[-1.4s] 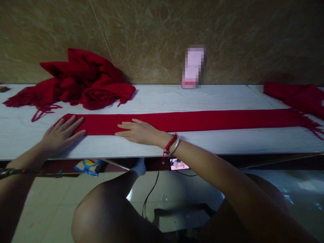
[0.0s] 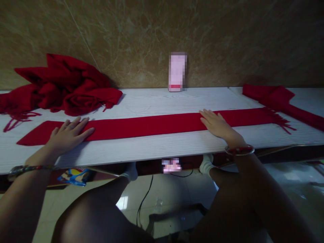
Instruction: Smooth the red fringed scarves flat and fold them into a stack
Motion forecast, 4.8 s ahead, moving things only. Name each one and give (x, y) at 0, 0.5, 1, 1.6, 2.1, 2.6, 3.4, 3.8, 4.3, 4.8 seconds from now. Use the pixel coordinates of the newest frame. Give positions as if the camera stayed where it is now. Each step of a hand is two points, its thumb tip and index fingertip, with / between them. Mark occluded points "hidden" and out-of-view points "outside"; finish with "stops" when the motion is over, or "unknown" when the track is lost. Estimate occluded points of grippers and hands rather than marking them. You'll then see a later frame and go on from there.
long flat red fringed scarf: (160, 125) (160, 125) (160, 125) (160, 125) (160, 125) (160, 125) (163, 124) (164, 124) stops
left hand: (91, 132)/(87, 119) (151, 127)/(149, 118) (173, 128)/(160, 117) (193, 134)/(189, 123) (184, 131)/(182, 122) (169, 132)/(171, 126) (166, 129)/(172, 127) (167, 126)/(170, 124) (168, 129)/(171, 126) (169, 131)/(172, 129)
right hand: (201, 119)/(197, 112) (209, 121)/(205, 115) (242, 119)/(240, 114) (239, 116)/(233, 111) (234, 118)/(230, 111) (196, 129)/(190, 126) (204, 125)/(195, 124) (205, 121)/(198, 121) (205, 124)/(198, 123) (205, 127)/(198, 128)

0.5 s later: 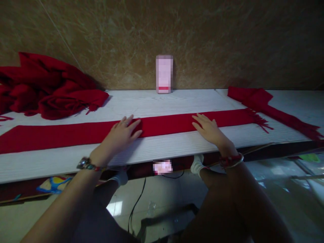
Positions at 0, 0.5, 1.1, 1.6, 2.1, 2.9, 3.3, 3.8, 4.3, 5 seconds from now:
left hand: (137, 129)/(136, 120) (159, 130)/(147, 119) (179, 135)/(176, 124) (170, 133)/(169, 124) (155, 134)/(158, 128) (152, 131)/(159, 129) (153, 128)/(156, 126) (154, 131)/(157, 128) (154, 133)/(158, 130) (159, 135)/(162, 130)
right hand: (195, 122)/(192, 116) (226, 120)/(224, 115) (223, 117)/(219, 112) (218, 119)/(215, 112) (183, 131)/(177, 127) (190, 126)/(181, 126) (190, 122)/(184, 122) (190, 125)/(184, 124) (190, 128)/(184, 129) (189, 131)/(183, 129)

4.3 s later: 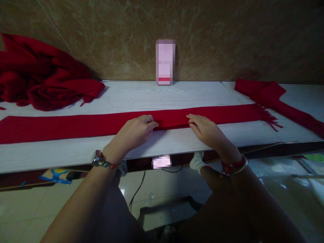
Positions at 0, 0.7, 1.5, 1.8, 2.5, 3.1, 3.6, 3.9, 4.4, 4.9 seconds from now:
left hand: (151, 128)/(156, 125) (156, 131)/(160, 124) (167, 135)/(163, 118) (167, 139)/(168, 124) (172, 124)/(169, 114) (186, 126)/(186, 116) (190, 130)/(191, 121) (191, 130)/(190, 121) (189, 128)/(190, 119) (191, 130)/(192, 121)
right hand: (190, 124)/(184, 125) (189, 126)/(182, 124) (176, 130)/(172, 118) (182, 128)/(177, 117) (187, 122)/(183, 113) (242, 112)/(239, 108) (236, 114)/(229, 108) (242, 120)/(232, 119) (246, 122)/(235, 119) (255, 116)/(246, 115)

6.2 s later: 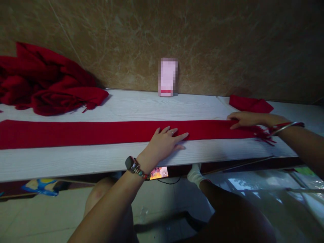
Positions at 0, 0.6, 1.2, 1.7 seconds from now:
left hand: (181, 147)/(185, 134) (147, 107)/(157, 110) (165, 116)/(158, 111) (157, 121)/(161, 112)
right hand: (229, 127)/(230, 125) (165, 115)/(162, 117) (181, 119)/(174, 115) (180, 119)/(177, 118)

